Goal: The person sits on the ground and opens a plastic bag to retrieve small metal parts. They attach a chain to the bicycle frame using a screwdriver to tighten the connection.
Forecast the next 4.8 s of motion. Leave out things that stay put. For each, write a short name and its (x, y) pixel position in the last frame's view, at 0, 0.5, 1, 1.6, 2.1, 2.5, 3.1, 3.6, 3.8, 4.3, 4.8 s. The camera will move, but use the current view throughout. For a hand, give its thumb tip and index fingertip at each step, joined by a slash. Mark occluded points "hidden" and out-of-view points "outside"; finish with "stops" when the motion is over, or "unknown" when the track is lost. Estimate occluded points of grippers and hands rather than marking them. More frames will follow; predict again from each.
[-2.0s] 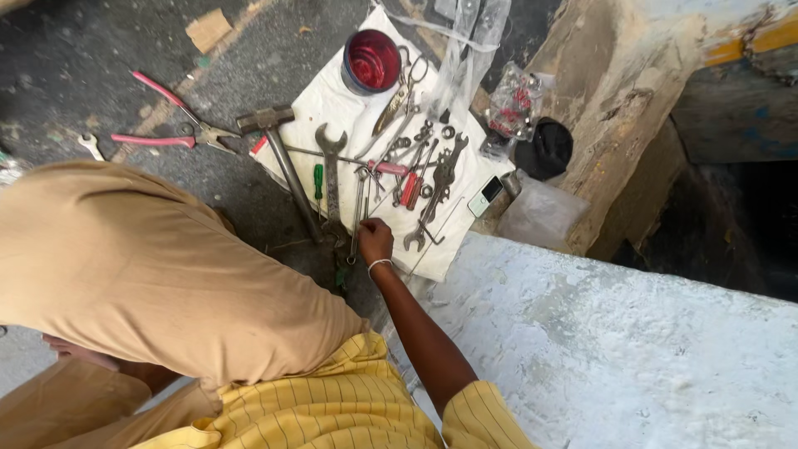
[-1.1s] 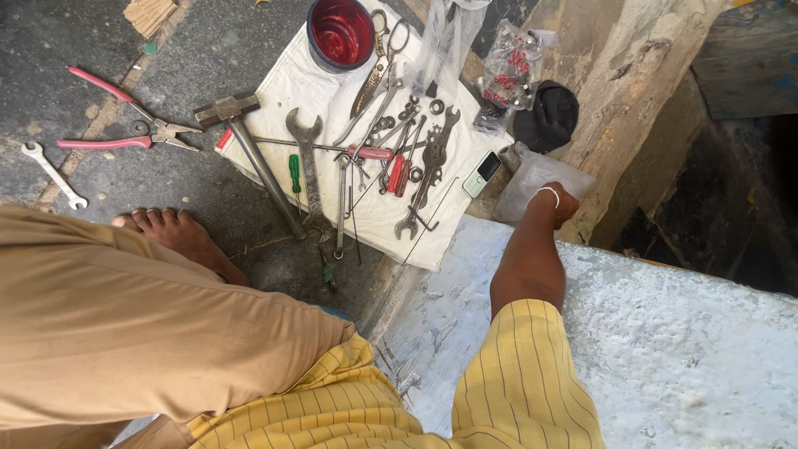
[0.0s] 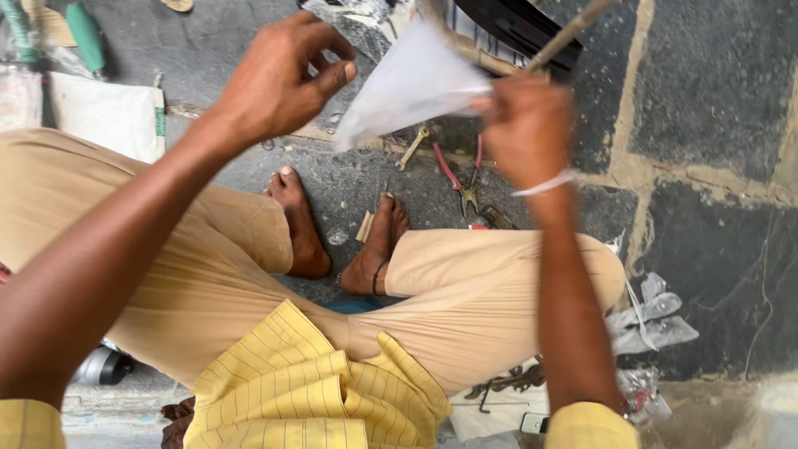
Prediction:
translucent plastic bag of hardware: (411, 85) (303, 170) (374, 159) (385, 168) (363, 162) (379, 168) (372, 183) (375, 184) (366, 175) (357, 177) (369, 174)
left hand: (350, 69)/(347, 59) (366, 192)/(344, 144) (325, 154)/(345, 131) (329, 180)/(341, 152) (328, 149)/(338, 131) (319, 170)/(347, 141) (319, 167)/(350, 128) (317, 168)/(350, 123) (320, 164)/(352, 124) (315, 170)/(347, 130) (316, 158)/(335, 141)
right hand: (474, 97)/(492, 110) (337, 247)/(333, 235) (413, 203)/(414, 199) (369, 193)/(354, 180) (392, 179)/(402, 153) (355, 154)/(355, 156) (357, 158)/(353, 160) (349, 177)/(348, 172) (366, 175)/(365, 175) (374, 172)/(370, 167) (422, 79)/(417, 79)

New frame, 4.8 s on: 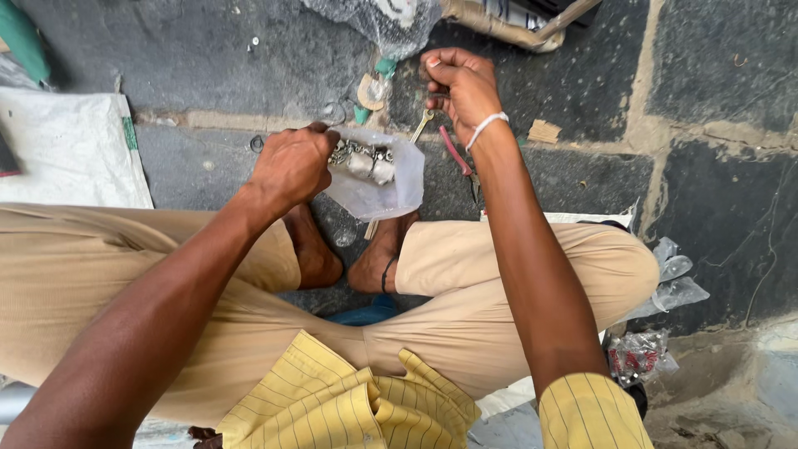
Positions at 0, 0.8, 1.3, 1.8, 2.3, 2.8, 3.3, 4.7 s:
small whitish packet of parts: (370, 167) (370, 167) (411, 165) (458, 163) (423, 177) (394, 189) (372, 174) hidden
left hand: (315, 163)/(334, 140) (308, 153)/(338, 122) (322, 189)/(366, 154) (339, 181)/(369, 127) (350, 182)/(378, 134) (365, 180)/(366, 137) (352, 177)/(369, 129) (408, 152)/(400, 150)
right hand: (427, 59)/(421, 61) (397, 111)/(383, 109) (370, 168)/(359, 147) (425, 139)/(430, 131) (389, 177)/(386, 166) (368, 169)/(366, 162) (376, 147)/(374, 140) (455, 126)/(449, 120)

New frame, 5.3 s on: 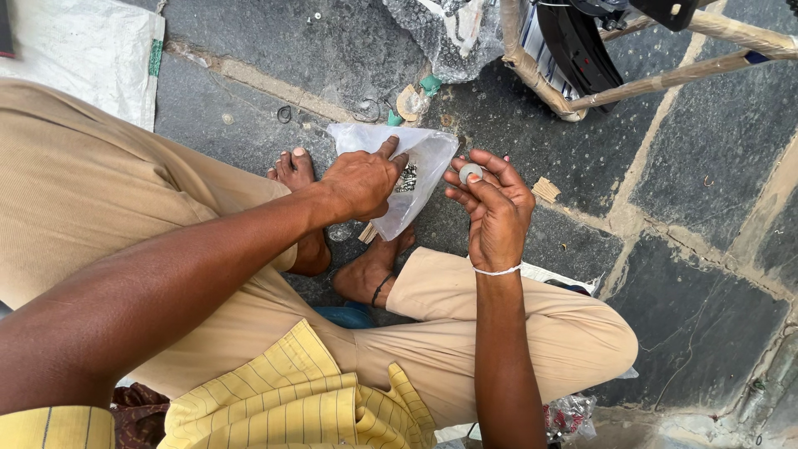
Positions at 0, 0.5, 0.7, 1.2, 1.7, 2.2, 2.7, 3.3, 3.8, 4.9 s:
translucent plastic bag of hardware: (405, 172) (404, 172) (409, 176) (411, 170) (410, 172) (416, 148) (410, 160) (398, 166) (401, 186) (396, 182)
silver flat washer: (470, 175) hidden hidden hidden hidden hidden (471, 147) stops
left hand: (370, 198)/(404, 147) (383, 196)/(405, 143) (383, 176)/(391, 152) (373, 186)/(394, 134) (362, 202)/(400, 139) (384, 196)/(405, 118) (346, 194)/(390, 121) (351, 188)/(394, 117) (362, 206)/(405, 145) (352, 196)/(397, 136)
right hand: (475, 174)/(473, 153) (464, 175)/(453, 184) (434, 176)/(454, 207) (445, 182)/(448, 196) (469, 168)/(472, 175) (480, 155)/(477, 157) (476, 140)/(473, 128) (405, 223)/(406, 207) (446, 212)/(434, 202) (401, 211)/(400, 200)

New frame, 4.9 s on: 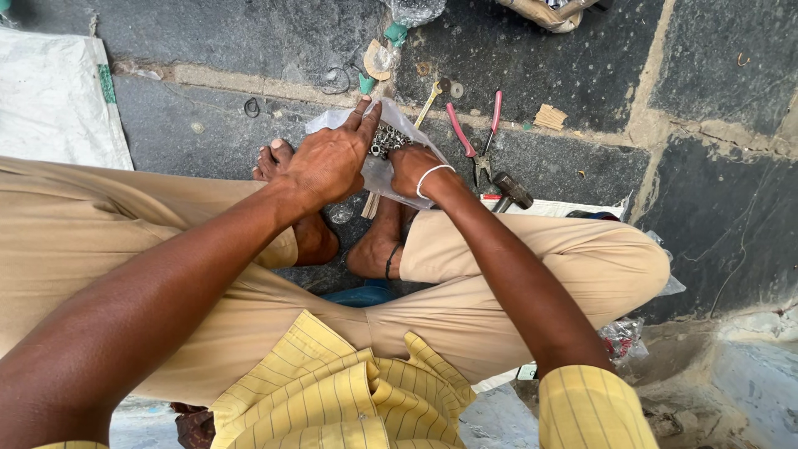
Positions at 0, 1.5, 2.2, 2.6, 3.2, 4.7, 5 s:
translucent plastic bag of hardware: (384, 150) (378, 149) (378, 150) (377, 151) (380, 149) (397, 147) (401, 147)
left hand: (340, 176)/(371, 100) (334, 180)/(369, 103) (332, 179)/(363, 103) (332, 180)/(361, 108) (335, 177)/(363, 108) (363, 167)/(382, 107) (365, 163)/(384, 107)
right hand: (398, 178)/(396, 166) (385, 155)/(359, 125) (379, 148)/(368, 126) (379, 149)/(366, 125) (382, 144)/(370, 130) (409, 151)/(407, 128) (407, 151)/(398, 139)

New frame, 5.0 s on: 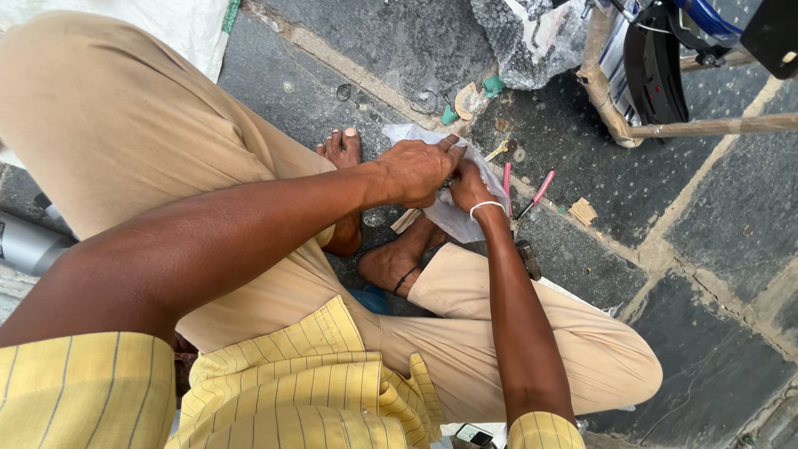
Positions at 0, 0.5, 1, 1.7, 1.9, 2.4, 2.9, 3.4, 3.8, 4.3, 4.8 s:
translucent plastic bag of hardware: (451, 181) (445, 179) (440, 179) (429, 174) (428, 175) (426, 175) (427, 175) (427, 173) (443, 170) outside (301, 4)
left hand: (420, 183)/(457, 142) (409, 183)/(453, 139) (405, 179)/(452, 133) (386, 173)/(448, 128) (379, 174)/(438, 129) (375, 173)/(439, 131) (380, 174)/(441, 127) (381, 175)/(436, 128) (408, 158)/(450, 120) (302, 46)/outside (441, 119)/(464, 79)
right hand: (452, 186)/(446, 172) (443, 173)/(443, 146) (427, 175)/(425, 147) (419, 159)/(415, 140) (415, 164)/(411, 136) (408, 160)/(412, 136) (410, 143)/(421, 120) (399, 139)/(421, 127) (454, 192)/(463, 187) (679, 199)/(675, 197) (794, 292)/(789, 287)

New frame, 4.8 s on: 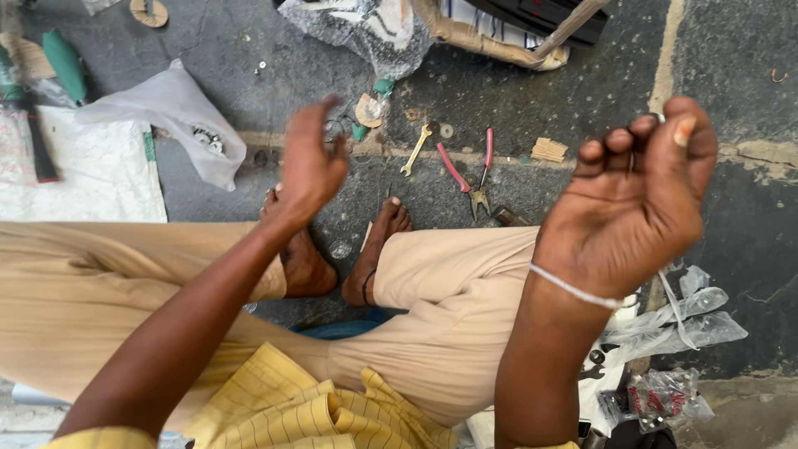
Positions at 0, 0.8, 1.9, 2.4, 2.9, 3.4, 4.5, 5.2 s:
dark round washer: (433, 127) hidden (503, 104) outside (615, 81) (573, 84) outside outside
small metal bolt: (660, 117) (615, 140) (514, 103) outside outside outside hidden hidden
left hand: (337, 139)/(336, 97) (427, 133)/(437, 122) (484, 135)/(505, 104) outside outside outside outside outside
right hand: (677, 129)/(672, 127) (637, 152)/(631, 132) (503, 125)/(523, 101) outside (643, 79)/(647, 73) (604, 71)/(610, 65) outside outside

